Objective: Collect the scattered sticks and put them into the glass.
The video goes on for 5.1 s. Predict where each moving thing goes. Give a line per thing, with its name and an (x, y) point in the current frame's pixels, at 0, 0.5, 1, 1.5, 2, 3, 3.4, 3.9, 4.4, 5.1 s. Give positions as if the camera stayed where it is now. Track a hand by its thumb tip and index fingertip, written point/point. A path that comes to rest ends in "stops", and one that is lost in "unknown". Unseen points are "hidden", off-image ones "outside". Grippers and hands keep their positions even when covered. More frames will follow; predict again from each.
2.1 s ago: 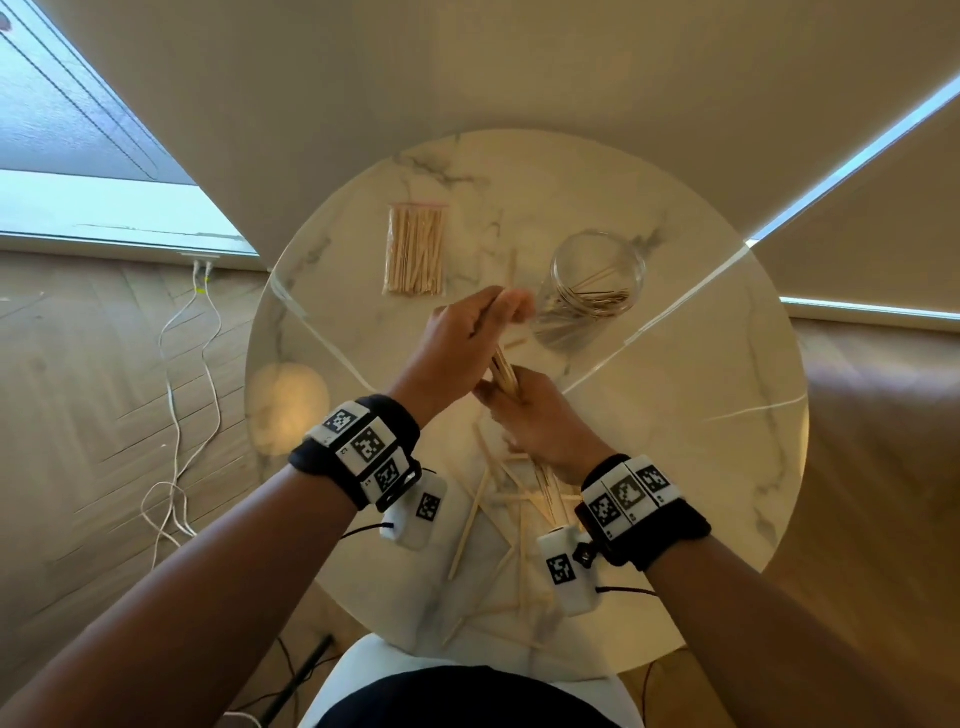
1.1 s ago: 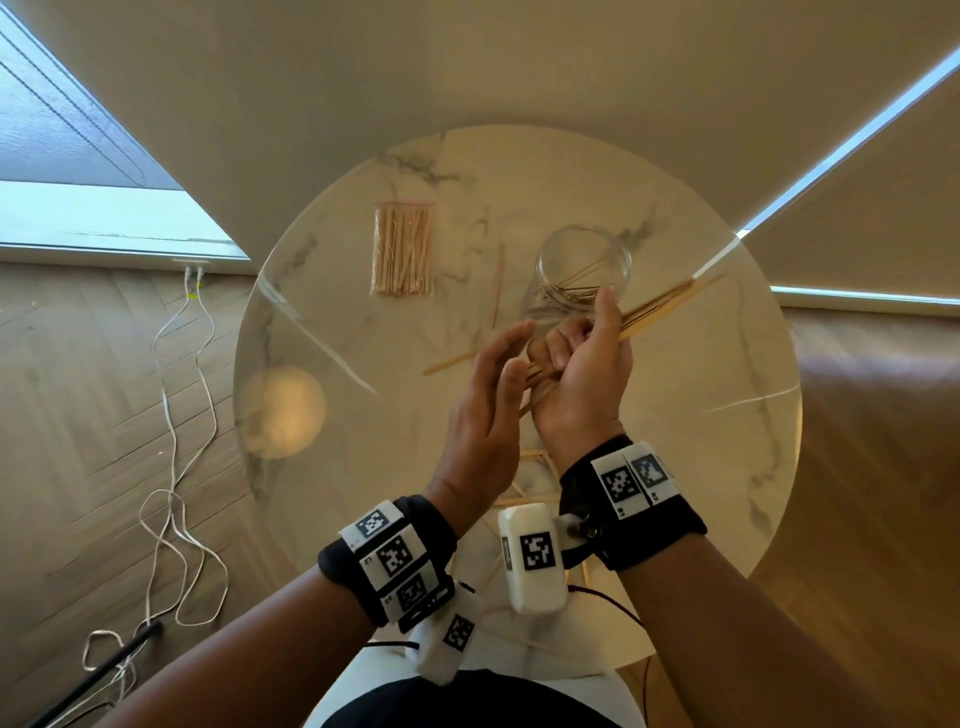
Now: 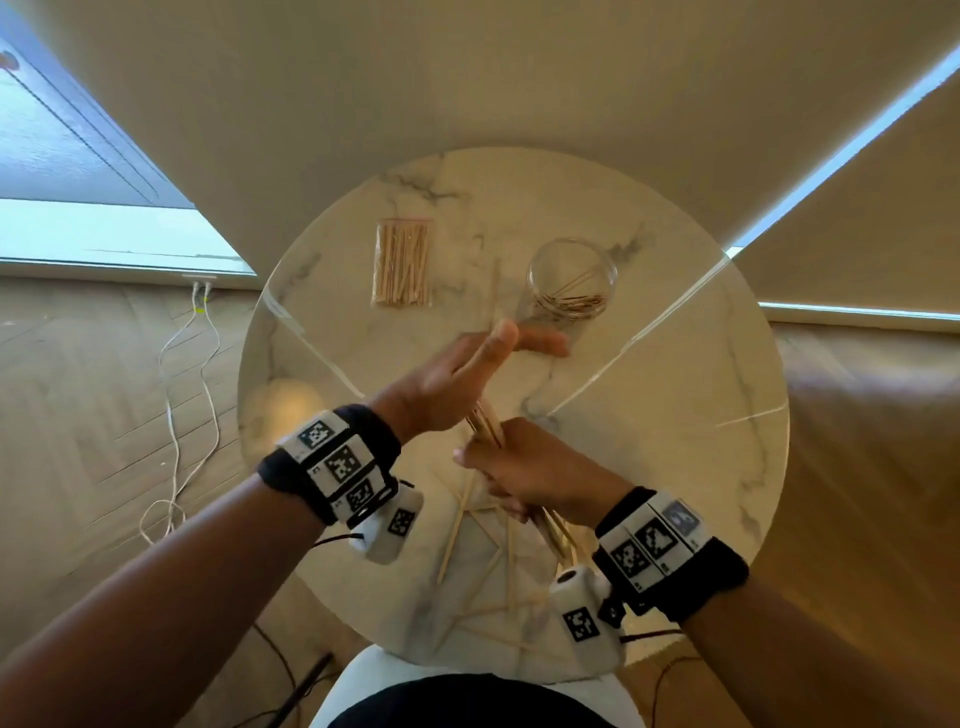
bunch of wooden sticks: (521, 480) (580, 385) (588, 373) (580, 405) (597, 221) (554, 276) (558, 279) hidden hidden hidden
bunch of wooden sticks: (492, 548) (492, 548) (492, 548) (492, 548) (492, 548) (492, 548) (492, 548) (515, 497) (515, 474) (522, 458)
left hand: (510, 313)/(555, 335) (393, 297)/(470, 272) (496, 366)/(533, 328) (542, 308)/(581, 304) (566, 341)/(536, 242) (560, 333)/(543, 258) (508, 351)/(505, 299) (493, 480)/(495, 447) (469, 560)/(481, 485) (500, 523)/(491, 457)
right hand: (458, 453)/(482, 470) (560, 325)/(592, 360) (562, 338)/(579, 379) (534, 371)/(542, 400) (566, 194)/(583, 229) (552, 286)/(538, 281) (580, 280)/(564, 266) (553, 544)/(579, 516) (532, 624)/(521, 585) (537, 553)/(531, 543)

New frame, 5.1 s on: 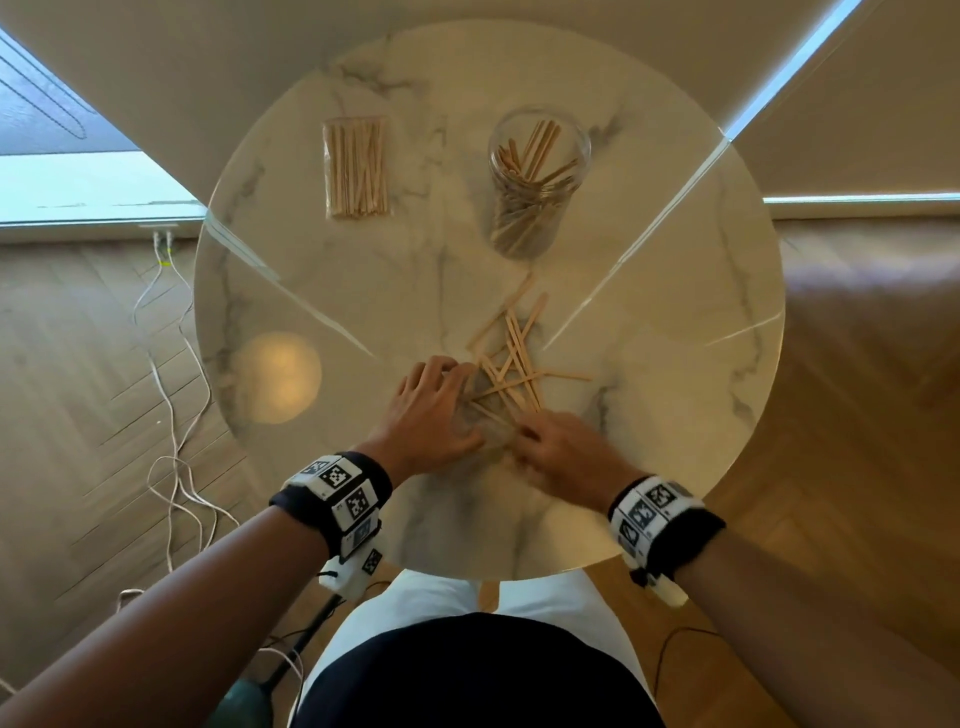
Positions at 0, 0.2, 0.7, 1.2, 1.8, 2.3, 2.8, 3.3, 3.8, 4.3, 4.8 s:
bunch of wooden sticks: (510, 375) (509, 361) (503, 347) (487, 356) (458, 346) (479, 354) (506, 364) (495, 367) (515, 326) (481, 338) (518, 343)
left hand: (484, 432)/(471, 369) (502, 450)/(486, 358) (489, 377)/(469, 309) (425, 382)/(406, 335) (410, 378)/(405, 346) (396, 401)/(397, 372) (388, 394)/(395, 365) (396, 384)/(403, 358) (399, 376)/(407, 347) (399, 372)/(405, 343) (403, 347)/(414, 331)
right hand: (525, 459)/(519, 449) (542, 389)/(539, 367) (539, 395)/(525, 311) (551, 380)/(556, 360) (460, 354)/(449, 310) (479, 378)/(501, 324) (518, 397)/(523, 379) (503, 393)/(505, 373) (513, 334)/(524, 335) (486, 356)/(496, 344) (521, 270)/(509, 315)

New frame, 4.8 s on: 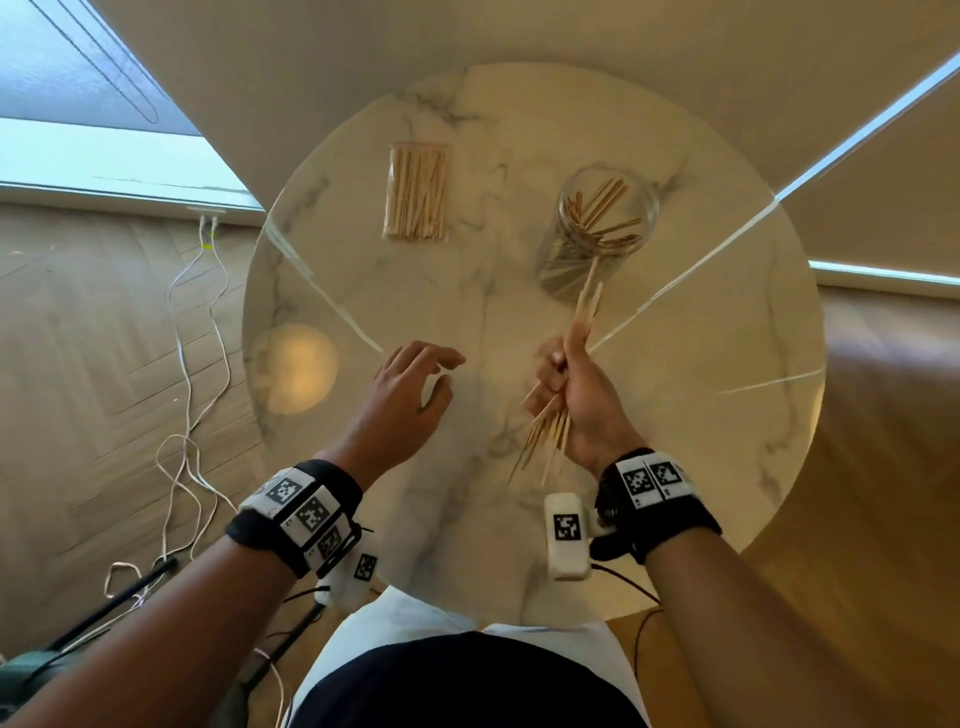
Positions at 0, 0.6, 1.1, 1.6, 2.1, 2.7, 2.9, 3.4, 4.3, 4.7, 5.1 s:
bunch of wooden sticks: (561, 390) (583, 380) (584, 353) (548, 420) (560, 394) (625, 354) (631, 343) (715, 132) (590, 210) (595, 212) (584, 213)
left hand: (446, 377)/(459, 363) (500, 391)/(508, 340) (549, 391)/(560, 335) (564, 278)/(594, 313) (587, 271)/(624, 292) (575, 321)/(586, 279) (588, 312)/(589, 272) (610, 287)/(570, 164) (610, 274)/(581, 172) (610, 277)/(579, 172) (602, 277)/(575, 179)
right hand: (576, 321)/(558, 363) (626, 328)/(602, 361) (571, 312)/(542, 333) (511, 402)/(528, 430) (515, 383)/(541, 407) (616, 300)/(641, 347) (622, 286)/(646, 334) (716, 55)/(698, 133) (598, 228)/(587, 229) (622, 201)/(618, 179) (581, 229)/(561, 212)

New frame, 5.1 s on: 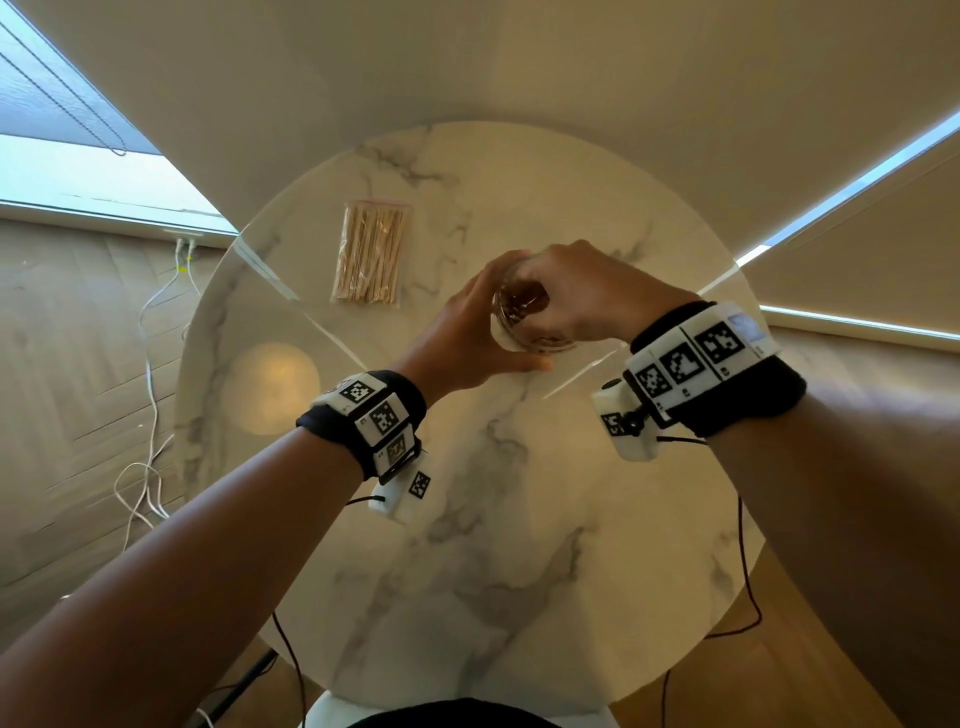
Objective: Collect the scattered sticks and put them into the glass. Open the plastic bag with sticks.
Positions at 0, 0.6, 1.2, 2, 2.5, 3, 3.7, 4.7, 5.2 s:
clear plastic zip bag: (370, 254) (370, 254) (372, 262) (423, 537) (485, 549) (488, 573) (479, 583) (486, 586) (495, 605)
packet's bundle of wooden sticks: (370, 255) (370, 255) (372, 264) (423, 539) hidden hidden hidden hidden hidden
left hand: (544, 366)/(520, 262) (528, 372)/(508, 256) (376, 341)/(386, 303) (435, 478)/(436, 464) (478, 528)/(480, 496) (481, 551)/(471, 529) (480, 532)/(466, 561) (478, 572)/(432, 556) (480, 592)/(442, 568)
right hand: (518, 323)/(500, 301) (535, 269)/(516, 259) (456, 575)/(440, 569) (475, 570)/(472, 535) (513, 555)/(513, 542) (518, 572)/(513, 550) (491, 599)/(496, 587) (489, 594)/(493, 598) (498, 610)/(497, 609)

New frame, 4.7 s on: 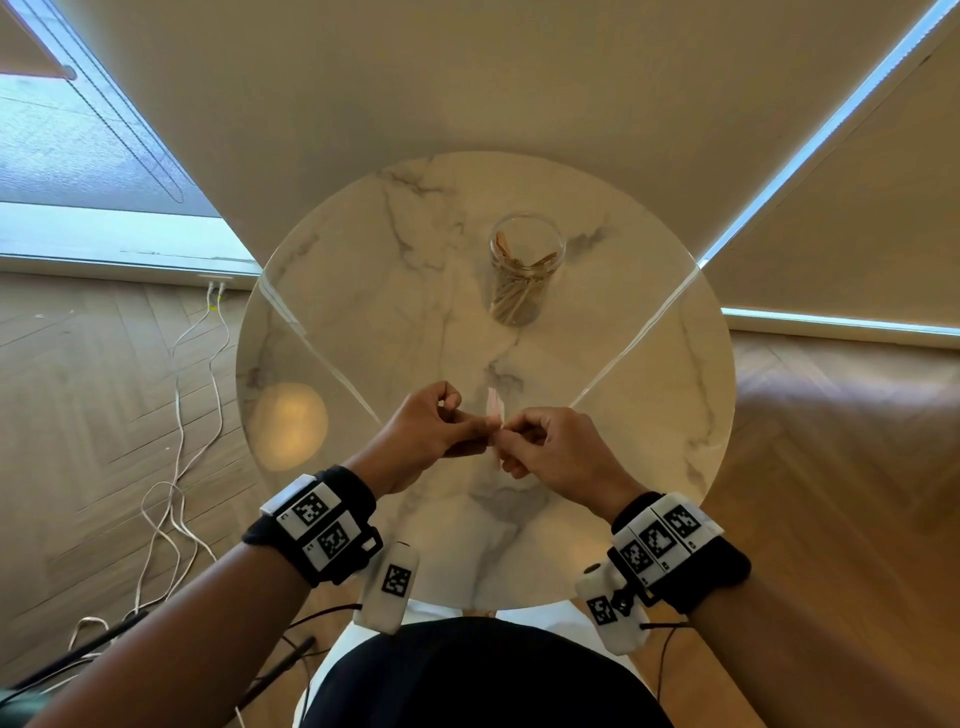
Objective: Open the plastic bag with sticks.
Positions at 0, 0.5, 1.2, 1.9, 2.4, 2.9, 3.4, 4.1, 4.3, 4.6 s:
clear plastic zip bag: (495, 428) (503, 443) (510, 454) (516, 453) (521, 429) (535, 406) (543, 398) (533, 384) (535, 382) (514, 391)
packet's bundle of wooden sticks: hidden hidden hidden (517, 459) (520, 438) (547, 406) (552, 400) (548, 387) stops
left hand: (488, 424)/(453, 409) (491, 438)/(461, 418) (501, 452)/(467, 428) (509, 464)/(496, 433) (506, 483)/(503, 452) (536, 452)/(530, 384) (512, 454)/(503, 439) (507, 422)/(489, 400) (504, 432)/(494, 397) (518, 454)/(508, 387)
right hand: (498, 435)/(501, 442) (506, 451)/(505, 454) (511, 461)/(513, 469) (526, 435)/(551, 451) (552, 404)/(562, 399) (579, 393)/(566, 380) (615, 348)/(571, 346) (598, 347)/(569, 342) (589, 343)/(571, 338) (569, 342)/(545, 345)

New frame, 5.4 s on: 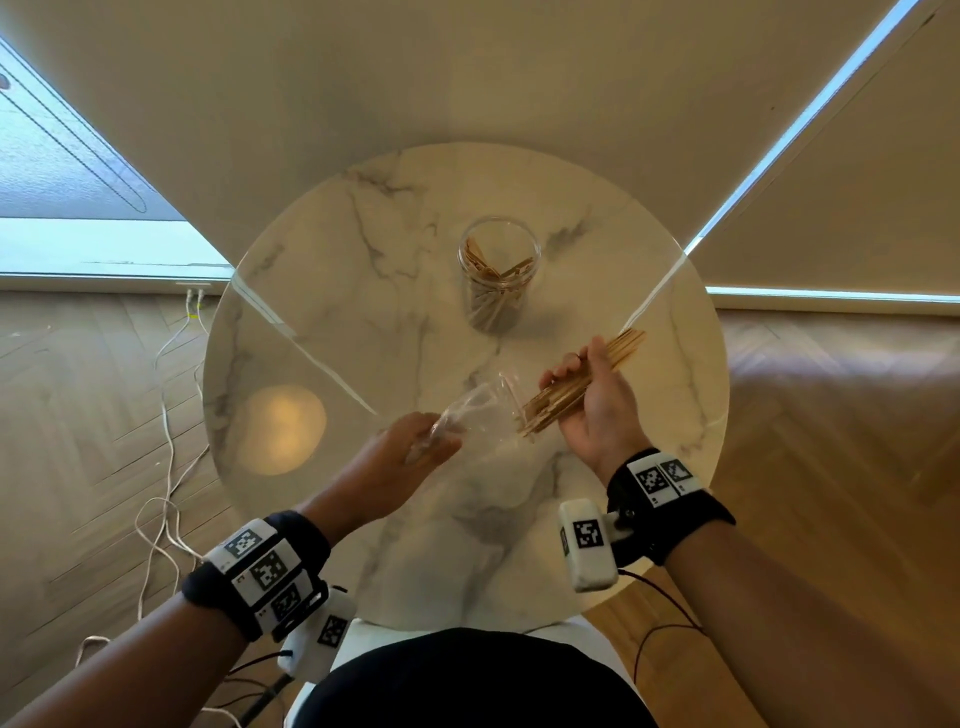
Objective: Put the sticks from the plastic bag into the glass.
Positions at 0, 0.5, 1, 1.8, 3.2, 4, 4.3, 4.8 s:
clear plastic zip bag: (474, 419) (444, 458) stops
packet's bundle of wooden sticks: (582, 384) (576, 401) (521, 396) (560, 309) (483, 246) (480, 244) (478, 251) (484, 255)
left hand: (456, 438)/(456, 436) (432, 436)/(406, 399) (426, 366)/(461, 331) (452, 287)/(460, 263) (503, 299)/(476, 228) stops
right hand: (595, 339)/(582, 355) (570, 353)/(578, 377) (503, 353)/(513, 377) (528, 257)/(537, 307) (497, 261)/(492, 254) (465, 250)/(451, 230) (488, 261)/(482, 257) (483, 246)/(476, 228)

